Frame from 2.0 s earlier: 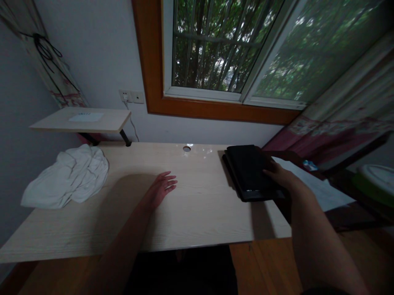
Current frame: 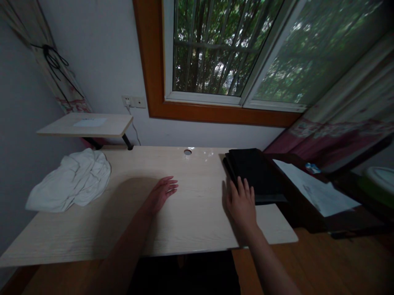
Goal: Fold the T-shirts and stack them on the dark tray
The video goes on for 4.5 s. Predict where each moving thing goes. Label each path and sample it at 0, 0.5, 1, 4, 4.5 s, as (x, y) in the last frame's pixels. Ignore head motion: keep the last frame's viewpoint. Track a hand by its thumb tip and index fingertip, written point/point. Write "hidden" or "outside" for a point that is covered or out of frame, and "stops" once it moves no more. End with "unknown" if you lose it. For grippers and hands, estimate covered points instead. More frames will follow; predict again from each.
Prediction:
white T-shirt: (68, 182) (68, 182) (70, 179) (174, 189) (175, 193)
left hand: (169, 184)/(172, 178) (164, 183)/(165, 179) (97, 177)/(85, 166) (141, 187)/(146, 176) (150, 191)/(153, 187)
right hand: (229, 194)/(229, 180) (212, 198)/(208, 189) (212, 198)/(208, 189) (198, 198)/(193, 180) (195, 197)/(188, 190)

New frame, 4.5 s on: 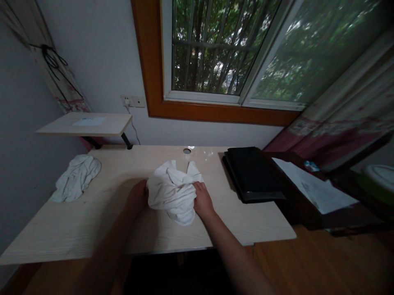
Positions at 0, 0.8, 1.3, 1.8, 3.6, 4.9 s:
white T-shirt: (174, 191) (173, 187) (169, 185) (170, 189) (169, 183) (180, 179)
left hand: (150, 190)/(152, 186) (135, 177)/(135, 176) (130, 177)/(131, 174) (129, 176)/(128, 176) unknown
right hand: (194, 195)/(188, 189) (200, 184)/(203, 173) (201, 185)/(199, 175) (203, 185)/(199, 182) (202, 184)/(208, 171) (204, 178)/(204, 174)

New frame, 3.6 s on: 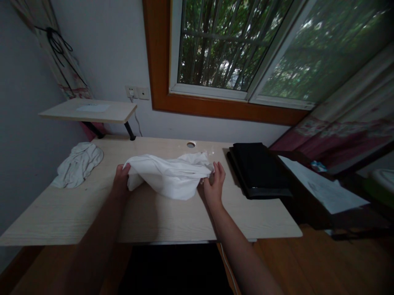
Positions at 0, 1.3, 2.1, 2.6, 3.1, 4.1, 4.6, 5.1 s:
white T-shirt: (172, 174) (184, 171) (173, 167) (173, 170) (170, 172) (185, 171) (171, 173) (171, 173)
right hand: (207, 177)/(214, 163) (210, 170)/(209, 167) (207, 173)/(211, 164) (183, 193)/(181, 189) (200, 178)/(196, 173) (218, 175)/(214, 174) (235, 175)/(243, 171) (216, 174)/(226, 165)

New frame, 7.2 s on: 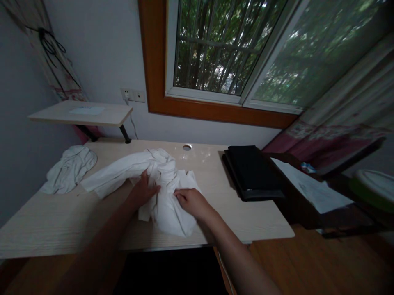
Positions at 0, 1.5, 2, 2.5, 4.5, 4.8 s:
white T-shirt: (161, 184) (156, 193) (163, 185) (160, 194) (161, 176) (177, 178)
left hand: (159, 186)/(150, 171) (123, 165)/(125, 159) (120, 152)/(122, 153) unknown
right hand: (178, 196)/(173, 199) (207, 183)/(207, 184) (237, 148)/(228, 147) (202, 191)/(205, 171) (195, 161)/(193, 164) (244, 158)/(243, 163)

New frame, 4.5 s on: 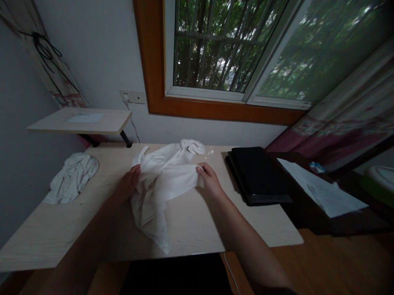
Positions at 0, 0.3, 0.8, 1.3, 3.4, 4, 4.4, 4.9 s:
white T-shirt: (163, 182) (179, 185) (182, 190) (179, 195) (170, 218) (170, 221) stops
left hand: (139, 171)/(141, 166) (142, 174)/(143, 170) (144, 174)/(145, 166) (156, 196)/(159, 194) (142, 186)/(141, 178) (133, 201)/(133, 202) (148, 198)/(147, 197) (145, 185)/(144, 185)
right hand: (197, 167)/(195, 170) (249, 165)/(248, 168) (231, 184)/(228, 181) (203, 199)/(197, 198) (197, 179)/(195, 173) (207, 193)/(207, 193) (205, 192)/(209, 197) (211, 188)/(211, 188)

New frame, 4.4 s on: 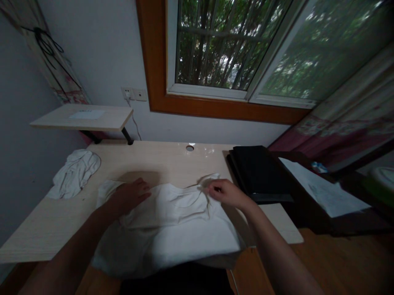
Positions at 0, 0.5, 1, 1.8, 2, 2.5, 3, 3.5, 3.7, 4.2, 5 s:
white T-shirt: (169, 221) (168, 220) (168, 211) (170, 204) (171, 201) (170, 202) (161, 204) (159, 204) (158, 204) (160, 204) (165, 205)
left hand: (149, 195)/(148, 194) (147, 182)/(145, 182) (137, 162)/(134, 164) (134, 162)/(135, 153) (135, 156)/(136, 148) (155, 171)/(157, 164) (139, 175)/(141, 167) (131, 175)/(134, 167) (130, 175)/(133, 167) (131, 175)/(134, 167) (151, 180)/(150, 170)
right hand: (206, 190)/(210, 195) (212, 187)/(212, 187) (205, 176)/(206, 174) (219, 148)/(220, 148) (216, 147)/(216, 145) (191, 166)/(190, 160) (191, 177)/(189, 170) (214, 175)/(218, 176) (219, 167)/(223, 168) (232, 160)/(237, 159) (189, 177)/(189, 168)

